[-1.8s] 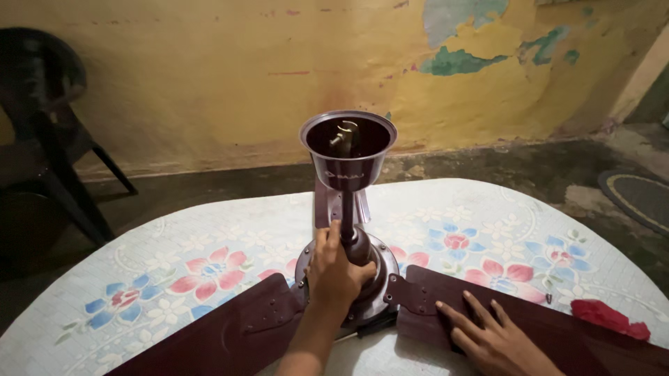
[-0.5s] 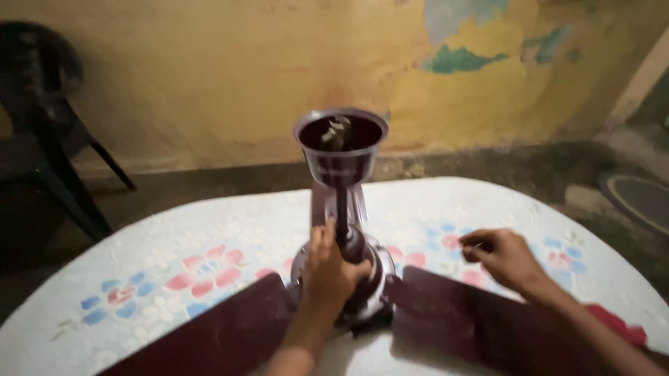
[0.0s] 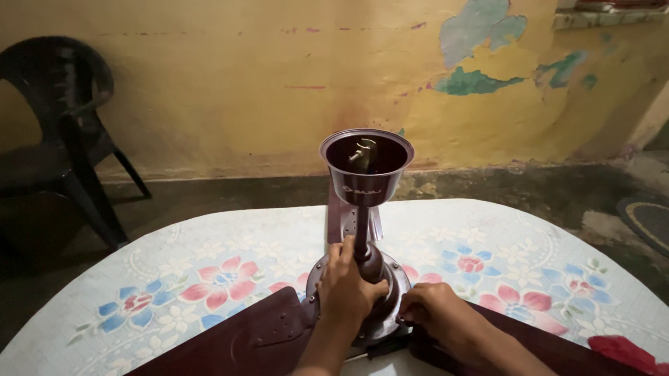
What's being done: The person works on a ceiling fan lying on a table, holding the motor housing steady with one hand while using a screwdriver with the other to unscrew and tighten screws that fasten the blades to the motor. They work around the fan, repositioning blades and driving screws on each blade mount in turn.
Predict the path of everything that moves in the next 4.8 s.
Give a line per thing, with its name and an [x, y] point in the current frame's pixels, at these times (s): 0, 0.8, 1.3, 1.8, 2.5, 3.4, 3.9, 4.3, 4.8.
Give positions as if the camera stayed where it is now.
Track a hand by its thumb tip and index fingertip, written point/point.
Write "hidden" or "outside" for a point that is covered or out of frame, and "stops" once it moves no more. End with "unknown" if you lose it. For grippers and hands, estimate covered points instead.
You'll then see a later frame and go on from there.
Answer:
right hand: [410, 317]/[403, 315] [418, 323]/[407, 312] [419, 317]/[409, 309] [418, 318]/[411, 309] [408, 315]/[401, 312] [388, 320]/[420, 322] [415, 325]/[399, 302] [417, 320]/[409, 303] [395, 315]/[416, 315]

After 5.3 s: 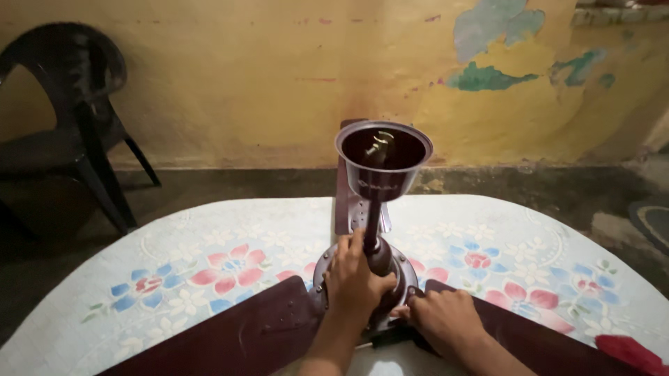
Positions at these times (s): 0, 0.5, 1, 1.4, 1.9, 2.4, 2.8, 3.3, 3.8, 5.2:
black-handled screwdriver: [385, 339] [385, 339] [385, 339] [385, 339] [375, 347] [464, 290] [439, 270] [433, 272] [421, 272] [427, 275]
right hand: [397, 313]/[425, 317] [423, 326]/[410, 298] [403, 314]/[426, 311] [418, 350]/[415, 329] [409, 354]/[390, 331] [505, 296]/[468, 268] [484, 268]/[442, 249] [463, 268]/[430, 255] [448, 263]/[422, 250] [429, 260]/[416, 252]

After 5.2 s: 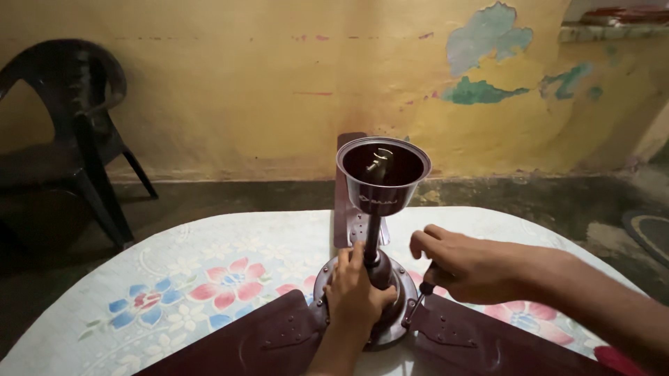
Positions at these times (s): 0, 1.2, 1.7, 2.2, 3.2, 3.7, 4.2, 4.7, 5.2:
right hand: [428, 272]/[415, 264] [415, 271]/[406, 257] [444, 271]/[436, 258] [430, 272]/[451, 272] [442, 268]/[426, 259] [462, 268]/[448, 262] [430, 273]/[422, 273] [459, 273]/[443, 261] [438, 278]/[439, 265]

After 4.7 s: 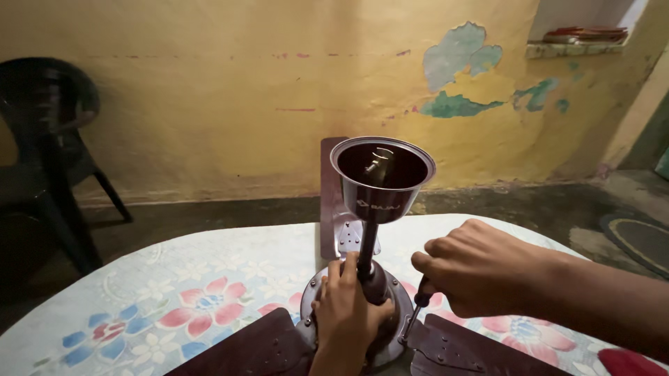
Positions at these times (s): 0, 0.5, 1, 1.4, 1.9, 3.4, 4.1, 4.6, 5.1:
black-handled screwdriver: [422, 297] [417, 301] [426, 333] outside outside hidden hidden hidden hidden
maroon ceiling fan: [368, 287] [365, 288] [362, 282] [358, 277] [354, 276] [365, 281] stops
left hand: [392, 307]/[355, 253] [390, 304]/[356, 254] [385, 296]/[348, 248] [380, 294]/[346, 242] [378, 293]/[340, 240] [385, 299]/[352, 248] [390, 304]/[357, 250] [389, 304]/[355, 251] [389, 303]/[352, 247]
right hand: [454, 282]/[436, 269] [432, 288]/[433, 274] [453, 322]/[439, 307] outside outside [455, 360]/[450, 347] [415, 310]/[407, 307] [418, 317]/[414, 305] [416, 319]/[418, 309]

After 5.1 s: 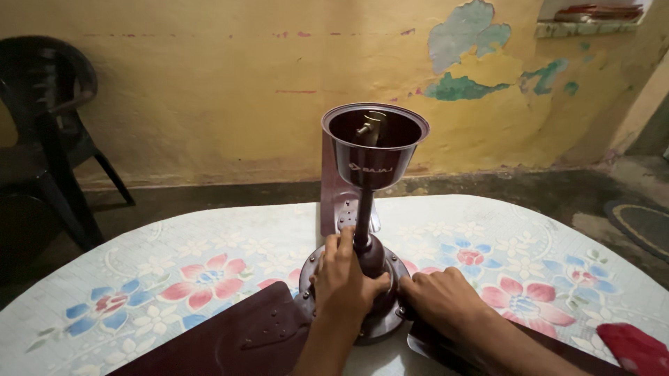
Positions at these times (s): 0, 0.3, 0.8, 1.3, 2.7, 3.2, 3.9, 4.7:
black-handled screwdriver: hidden hidden hidden [472, 324] [444, 257] [433, 247] stops
right hand: [416, 299]/[418, 289] [402, 299]/[417, 288] outside [501, 322]/[479, 307] [476, 254]/[458, 237] [436, 227]/[444, 218] [449, 233]/[446, 224] [436, 229]/[448, 224]

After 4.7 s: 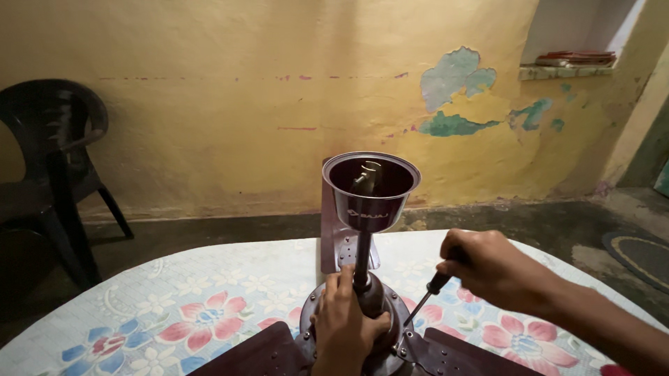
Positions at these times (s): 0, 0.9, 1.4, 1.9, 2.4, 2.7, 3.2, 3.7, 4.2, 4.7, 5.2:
black-handled screwdriver: [436, 284] hidden hidden [531, 353] [544, 366] [526, 354] [543, 367] hidden hidden hidden hidden
right hand: [436, 264]/[447, 259] [400, 356]/[401, 339] [426, 326]/[432, 327] [425, 335]/[428, 331] [417, 339]/[423, 330] [423, 336]/[424, 332] [423, 338]/[422, 328] [430, 332]/[434, 326] [448, 332]/[445, 327] [437, 330]/[439, 325] [434, 328]/[435, 323]

